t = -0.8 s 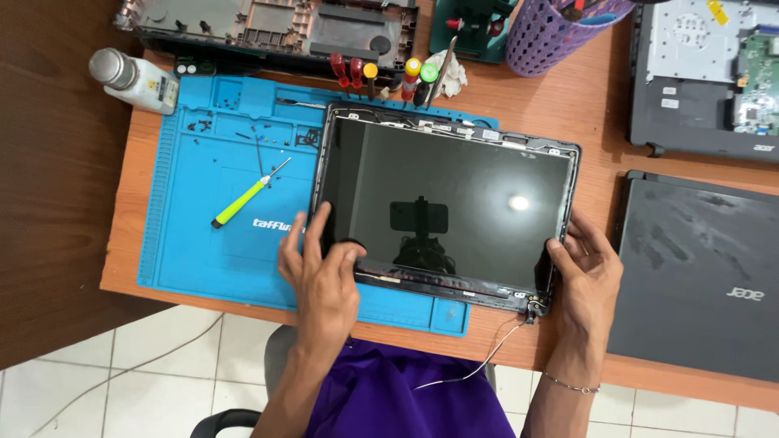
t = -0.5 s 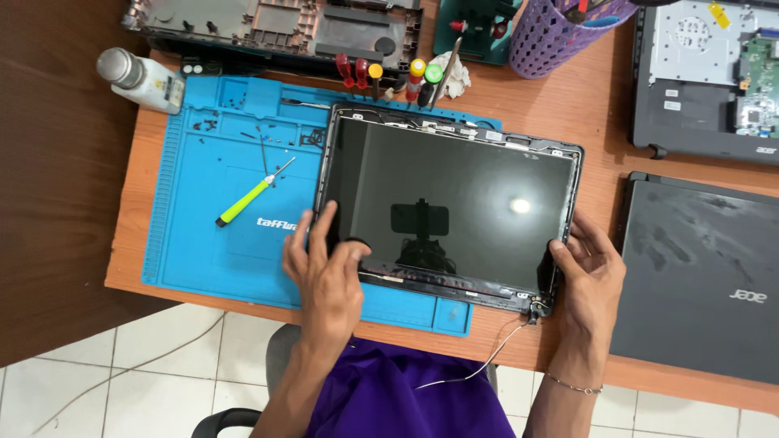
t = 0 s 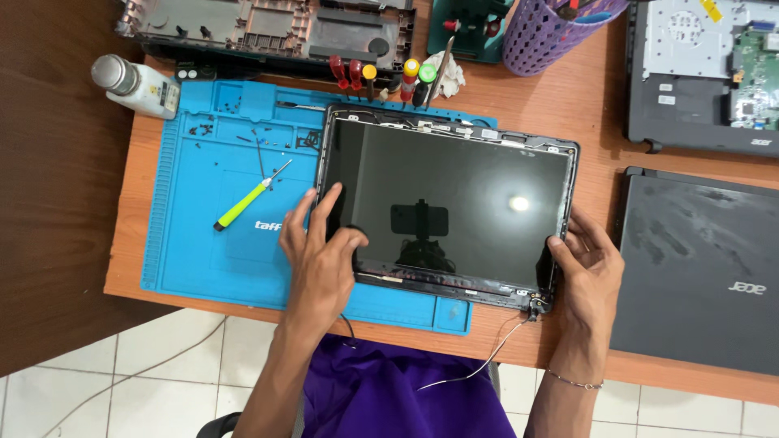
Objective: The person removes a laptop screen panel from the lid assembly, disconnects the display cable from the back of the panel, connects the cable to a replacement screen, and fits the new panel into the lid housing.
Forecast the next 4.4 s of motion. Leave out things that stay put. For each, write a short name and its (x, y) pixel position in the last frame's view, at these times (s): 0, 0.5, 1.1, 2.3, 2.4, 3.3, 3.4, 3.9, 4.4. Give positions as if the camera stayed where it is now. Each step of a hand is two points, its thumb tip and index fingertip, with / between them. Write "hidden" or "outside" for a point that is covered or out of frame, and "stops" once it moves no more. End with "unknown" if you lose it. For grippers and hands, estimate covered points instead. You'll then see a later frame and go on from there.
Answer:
left hand: (354, 241)/(360, 249) (358, 249)/(362, 259) (362, 234)/(328, 187) (317, 225)/(301, 193) (317, 224)/(303, 193) (309, 228)/(307, 208) (307, 237)/(306, 217) (300, 249)/(297, 239) (327, 234)/(326, 242)
right hand: (550, 242)/(567, 207) (552, 243)/(569, 208) (553, 241)/(573, 206) (551, 240)/(569, 206) (552, 240)/(570, 208) (554, 236)/(580, 206) (554, 235)/(577, 207) (539, 251)/(567, 220) (571, 251)/(565, 256)

